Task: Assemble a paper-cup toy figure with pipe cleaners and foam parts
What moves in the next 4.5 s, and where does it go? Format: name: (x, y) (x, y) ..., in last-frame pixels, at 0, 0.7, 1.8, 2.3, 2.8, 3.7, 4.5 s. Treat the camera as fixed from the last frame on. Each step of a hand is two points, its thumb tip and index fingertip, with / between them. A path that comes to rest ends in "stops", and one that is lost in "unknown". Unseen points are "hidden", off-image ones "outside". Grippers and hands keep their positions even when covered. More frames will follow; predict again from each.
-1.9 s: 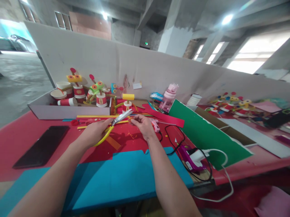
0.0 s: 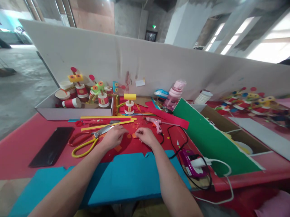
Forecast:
left hand: (123, 134)/(130, 133) (120, 139)/(130, 141) (118, 133)/(125, 133) (117, 132)/(124, 133) (117, 130)/(123, 131) (122, 142)/(125, 143) (124, 141)/(126, 141)
right hand: (134, 135)/(135, 136) (134, 141)/(130, 139) (155, 123)/(154, 125) (131, 141)/(129, 139) (160, 120)/(159, 122) (115, 113)/(114, 114) (120, 116)/(117, 116)

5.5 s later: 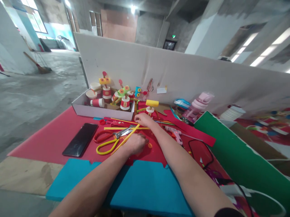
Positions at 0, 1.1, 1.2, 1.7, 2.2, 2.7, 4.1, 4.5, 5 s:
white pen: hidden hidden hidden hidden (149, 115) (175, 129) (167, 142) (192, 149) (201, 146)
long yellow foam strips: (126, 139) (119, 147) (119, 147) (120, 146) (136, 124) (132, 127) (127, 122) stops
left hand: (143, 144)/(144, 145) (142, 144)/(144, 143) (142, 143)/(143, 143) (140, 141)/(141, 141) (138, 136)/(137, 137) (131, 126)/(130, 128) (139, 149)/(148, 147) stops
right hand: (137, 121)/(135, 122) (136, 123)/(134, 121) (137, 122)/(134, 120) (136, 122)/(134, 121) (155, 123)/(154, 122) (164, 128)/(164, 127) (155, 139)/(158, 142) (183, 133)/(186, 134) (196, 133)/(194, 133)

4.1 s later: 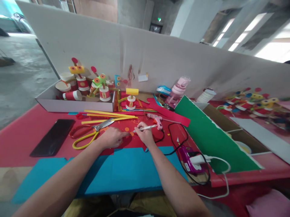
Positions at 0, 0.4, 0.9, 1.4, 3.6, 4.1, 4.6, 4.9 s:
white pen: (146, 128) (165, 131) (173, 127) (146, 125) hidden hidden hidden (149, 123)
short gold pipe cleaner: hidden hidden hidden hidden hidden hidden (131, 81) (129, 96)
left hand: (119, 138)/(129, 135) (120, 138)/(129, 135) (121, 138)/(129, 134) (121, 137)/(128, 135) (125, 108)/(126, 107) (127, 106)/(128, 105) (132, 80)/(131, 75) (131, 96)/(129, 92)
right hand: (135, 127)/(138, 130) (158, 118)/(160, 118) (169, 116)/(168, 117) (138, 122)/(138, 125) unknown

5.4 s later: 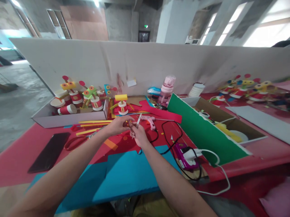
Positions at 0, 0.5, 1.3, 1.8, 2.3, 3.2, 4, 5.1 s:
white pen: (138, 122) (141, 121) (140, 122) (141, 121) (144, 120) (133, 121) (137, 126) (136, 133)
short gold pipe cleaner: (129, 124) (128, 124) (129, 125) (130, 124) (131, 123) (119, 127) stops
left hand: (129, 128)/(134, 121) (121, 123)/(118, 126) (36, 207)/(44, 203) (114, 140)/(117, 139) (105, 121)/(108, 119) (118, 129)/(121, 128) (112, 143)/(121, 140) (115, 144)/(123, 140)
right hand: (130, 123)/(132, 125) (132, 122)/(133, 123) (131, 123)/(133, 124) (133, 122)/(134, 123) (134, 120)/(135, 122) (127, 124)/(128, 129) (128, 129)/(131, 130) (125, 133)/(130, 136)

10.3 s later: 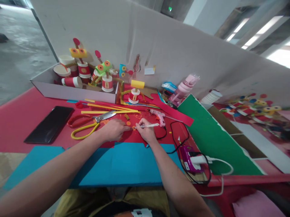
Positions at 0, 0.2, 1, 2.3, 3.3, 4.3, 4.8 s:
white pen: (149, 125) (149, 125) (149, 126) (150, 125) (150, 125) (147, 120) (144, 120)
left hand: (122, 132)/(131, 130) (122, 132)/(131, 130) (121, 132)/(131, 130) (121, 132)/(131, 130) (121, 132)/(131, 130) (118, 127)/(125, 126) (118, 127)/(125, 125)
right hand: (136, 124)/(140, 127) (136, 124)/(140, 127) (137, 124)/(140, 127) (138, 123)/(142, 127) (137, 123)/(141, 126) (135, 115)/(137, 117) (133, 116)/(136, 121)

